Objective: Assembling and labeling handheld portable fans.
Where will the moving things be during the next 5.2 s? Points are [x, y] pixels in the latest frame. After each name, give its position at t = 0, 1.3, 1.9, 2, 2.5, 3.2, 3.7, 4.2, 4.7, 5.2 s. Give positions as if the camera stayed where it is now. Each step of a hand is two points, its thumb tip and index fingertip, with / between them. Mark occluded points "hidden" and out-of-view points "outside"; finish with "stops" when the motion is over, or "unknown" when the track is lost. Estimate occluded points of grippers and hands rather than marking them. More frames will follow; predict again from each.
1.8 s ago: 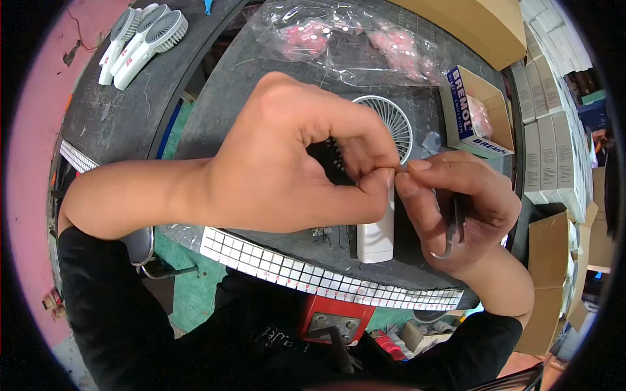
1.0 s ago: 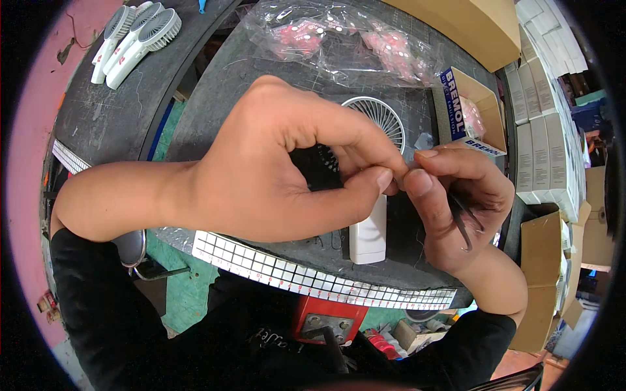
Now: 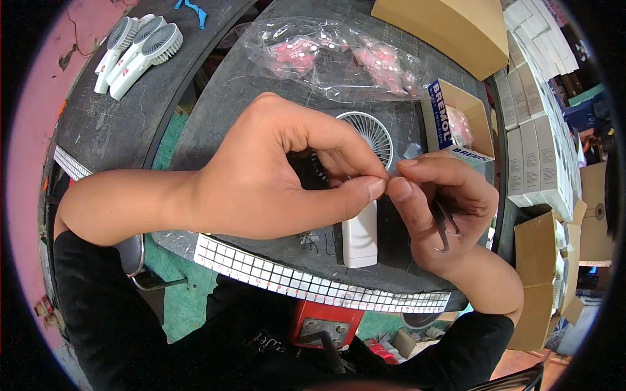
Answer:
metal tweezers: [443, 223] [441, 215] [428, 225] [425, 224] [431, 218] [473, 173] [469, 172] [462, 204] [413, 260] [392, 267]
clear sticker with pink logo: [391, 174] [387, 177] [378, 174] [377, 174] [382, 165] [404, 139] [403, 138] [395, 159] [388, 176] [383, 183]
left hand: [363, 193]/[372, 185] [354, 190]/[364, 179] [353, 189]/[363, 182] [349, 187]/[356, 180] [351, 185]/[351, 179] [309, 116]/[297, 116] [292, 103]/[281, 100] [253, 152]/[228, 143] [346, 228]/[332, 216] [368, 201]/[355, 205]
right hand: [389, 186]/[401, 165] [385, 182]/[386, 163] [376, 188]/[385, 164] [377, 186]/[387, 166] [391, 173]/[396, 161] [425, 144]/[418, 139] [424, 142]/[417, 134] [410, 165]/[417, 153] [393, 201]/[406, 187] [393, 217]/[386, 202]

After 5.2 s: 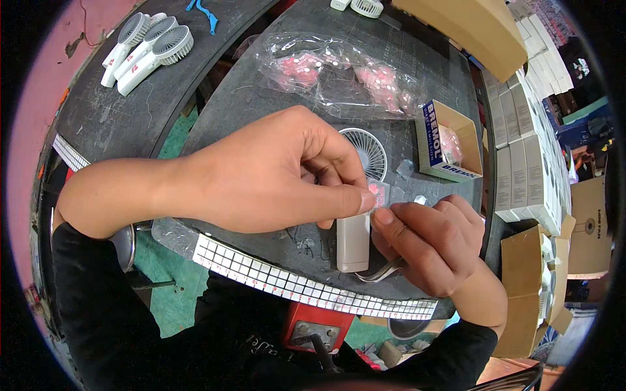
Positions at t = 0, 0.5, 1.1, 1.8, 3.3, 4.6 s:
metal tweezers: [383, 272] [425, 244] [410, 242] [460, 188] [424, 244] [414, 242]
clear sticker with pink logo: [378, 195] [338, 216] [343, 215] [381, 177] [368, 244] [359, 244]
left hand: [364, 210]/[352, 214] [311, 219]/[314, 206] [313, 221]/[315, 206] [298, 191]/[309, 171] [317, 232]/[376, 175] [324, 220]/[374, 180]
right hand: [385, 226]/[380, 212] [370, 210]/[367, 177] [359, 216]/[363, 212] [399, 180]/[394, 177] [384, 244]/[379, 252] [371, 244]/[369, 253]

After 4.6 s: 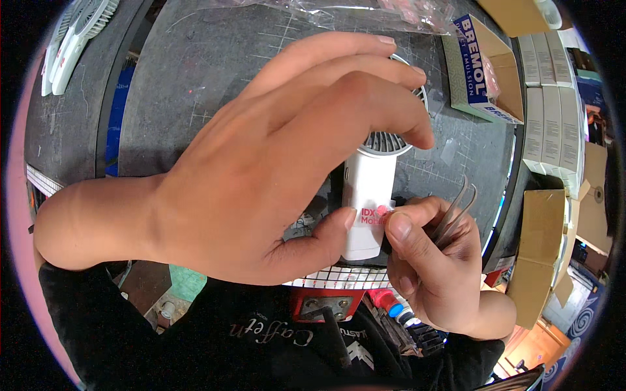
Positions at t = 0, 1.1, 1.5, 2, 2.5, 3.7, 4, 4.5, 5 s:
white handheld fan: [374, 164] [377, 165] [380, 169] [384, 177] [382, 177] [369, 164] [373, 130] [385, 14] [375, 24]
metal tweezers: [450, 217] [453, 218] [452, 220] [457, 222] [457, 230] [432, 188] [467, 182] [406, 154] [400, 169]
clear sticker with pink logo: [375, 215] [379, 216] [377, 214] [385, 206] [385, 201] [362, 180] [355, 188] [368, 87] [359, 99]
left hand: [324, 189]/[401, 131] [331, 197]/[394, 127] [336, 196]/[409, 132] [313, 190]/[405, 140] [331, 186]/[408, 149] [334, 219]/[415, 159] [328, 195]/[452, 111] unknown
right hand: [392, 218]/[388, 225] [392, 217]/[391, 226] [389, 217]/[393, 225] [403, 207]/[399, 216] [399, 200]/[403, 207] [376, 202]/[398, 162] [387, 202]/[402, 120] [330, 160]/[341, 33] [326, 162]/[335, 43]

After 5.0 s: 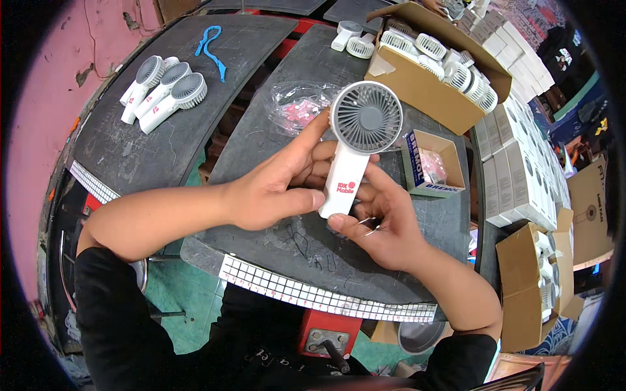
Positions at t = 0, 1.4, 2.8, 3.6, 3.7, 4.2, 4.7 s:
white handheld fan: [353, 152] [240, 35] hidden [120, 96] stops
metal tweezers: [370, 225] [361, 234] [328, 218] [355, 215] [360, 214] [351, 210] [348, 212]
left hand: [333, 194]/[347, 111] [247, 65]/[234, 11] [32, 210]/[144, 64] [321, 357]/[377, 307] [330, 262]/[363, 233] [337, 220]/[360, 212] [345, 219]/[363, 209]
right hand: [330, 221]/[336, 162] [329, 229]/[345, 165] [318, 251]/[333, 218] [366, 207]/[371, 180] [453, 184]/[456, 145] [565, 285]/[576, 266] [556, 290]/[562, 279]

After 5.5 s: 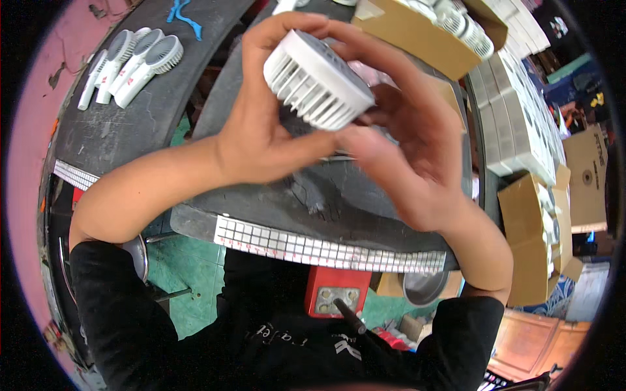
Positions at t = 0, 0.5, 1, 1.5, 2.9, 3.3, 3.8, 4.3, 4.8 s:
white handheld fan: [321, 83] [345, 89] [347, 103] [330, 114] [356, 167] [361, 178] stops
left hand: [342, 149]/[310, 7] [321, 77]/[324, 46] [333, 77]/[335, 41] [331, 85]/[330, 59] [340, 183]/[372, 122] [344, 194]/[374, 133] [374, 181]/[402, 119] outside/[424, 8] [385, 46]/[382, 48]
right hand: [354, 136]/[351, 51] [364, 143]/[371, 108] [396, 120]/[375, 142] [384, 151]/[384, 135] [442, 99]/[443, 99] [441, 101]/[440, 95] [442, 97]/[439, 94] [441, 100]/[443, 97] [438, 100]/[440, 97]

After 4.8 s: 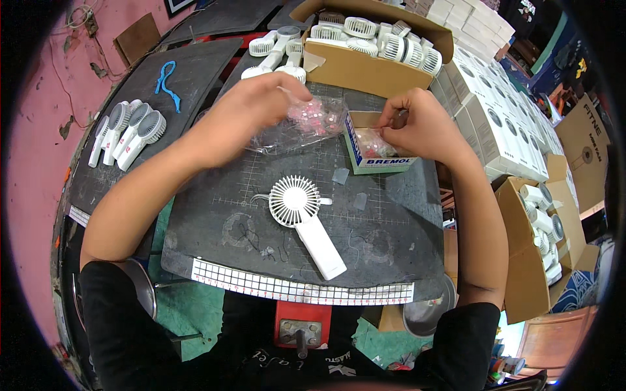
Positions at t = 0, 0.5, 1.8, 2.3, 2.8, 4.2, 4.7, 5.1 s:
clear sticker with pink logo: hidden hidden [365, 107] [370, 114] [365, 107] [317, 84] [284, 132] [291, 139]
left hand: [297, 105]/[302, 105] [359, 136]/[369, 125] [358, 114]/[354, 111] [358, 116]/[360, 108] [354, 109]/[352, 104] [310, 83]/[318, 84] [272, 139]/[283, 131] [280, 151]/[288, 132]
right hand: [387, 134]/[389, 129] [386, 132]/[389, 126] [383, 114]/[374, 110] [382, 107]/[384, 119] [394, 105]/[385, 108] [380, 121]/[376, 121] [373, 138]/[376, 136] [380, 126]/[370, 108]

